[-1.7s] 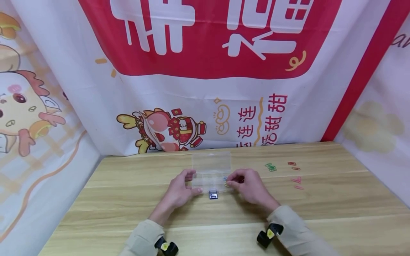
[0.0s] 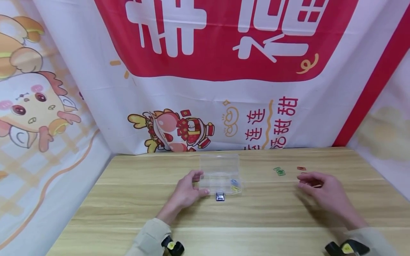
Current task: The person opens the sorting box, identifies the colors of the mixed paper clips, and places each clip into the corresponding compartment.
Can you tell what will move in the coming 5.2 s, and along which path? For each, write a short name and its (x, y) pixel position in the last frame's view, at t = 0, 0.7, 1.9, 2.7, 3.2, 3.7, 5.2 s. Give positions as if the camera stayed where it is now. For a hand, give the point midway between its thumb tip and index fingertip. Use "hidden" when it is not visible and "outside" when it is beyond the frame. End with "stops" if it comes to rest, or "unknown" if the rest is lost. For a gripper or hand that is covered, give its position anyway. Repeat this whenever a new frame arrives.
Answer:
pink paper clip: hidden hidden (306, 191) (299, 188) (264, 175) (236, 178) (227, 190)
right hand: (293, 179) (303, 185) (303, 190) (294, 184) (261, 174) (234, 179) (255, 175)

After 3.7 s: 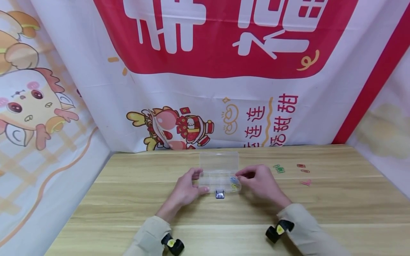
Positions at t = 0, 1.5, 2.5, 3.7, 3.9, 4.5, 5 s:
pink paper clip: (236, 176) (226, 187) stops
pink paper clip: (308, 183) (308, 183) hidden (306, 182) (306, 182) (306, 183) (297, 180)
right hand: (234, 177) (255, 173) (298, 182) (302, 182) (301, 181) (304, 182) (295, 177)

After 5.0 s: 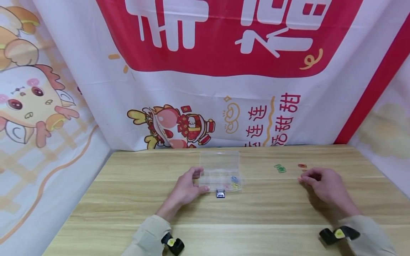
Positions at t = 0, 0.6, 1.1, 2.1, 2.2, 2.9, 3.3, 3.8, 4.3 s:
pink paper clip: (299, 180) (260, 175) (232, 180) (227, 185) stops
right hand: (297, 177) (258, 174) (230, 179) (234, 178) (240, 177) (284, 175) (296, 180) stops

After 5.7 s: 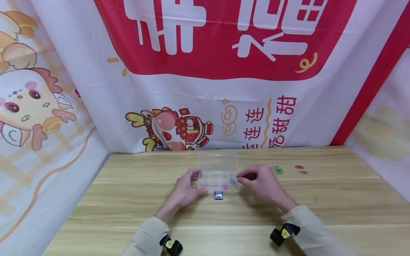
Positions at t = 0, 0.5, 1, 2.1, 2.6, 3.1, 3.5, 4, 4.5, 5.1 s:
pink paper clip: (236, 178) (223, 184) stops
green paper clip: (281, 171) (281, 171) (281, 171) hidden hidden (278, 170) (276, 170) (260, 167) (236, 171) (223, 177)
right hand: (235, 179) (220, 185) (221, 181) (267, 165) (272, 168) (274, 171) (272, 170) (257, 166) (235, 171) (220, 177)

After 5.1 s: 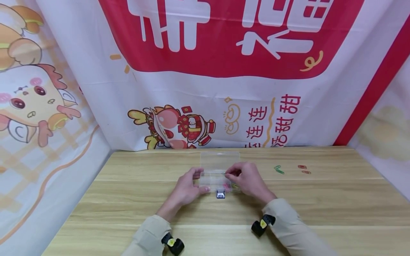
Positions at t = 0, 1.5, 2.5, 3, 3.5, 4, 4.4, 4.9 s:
green paper clip: (280, 171) (279, 170) (273, 168) (256, 167) (230, 171) (225, 175) stops
right hand: (223, 176) (276, 171) (271, 168) (253, 166) (228, 171) (223, 173) (234, 169) (264, 163)

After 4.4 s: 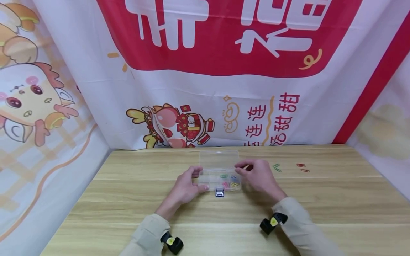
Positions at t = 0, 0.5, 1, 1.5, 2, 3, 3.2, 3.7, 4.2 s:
right hand: (233, 168) (263, 162) (271, 164) (271, 171) (273, 172) stops

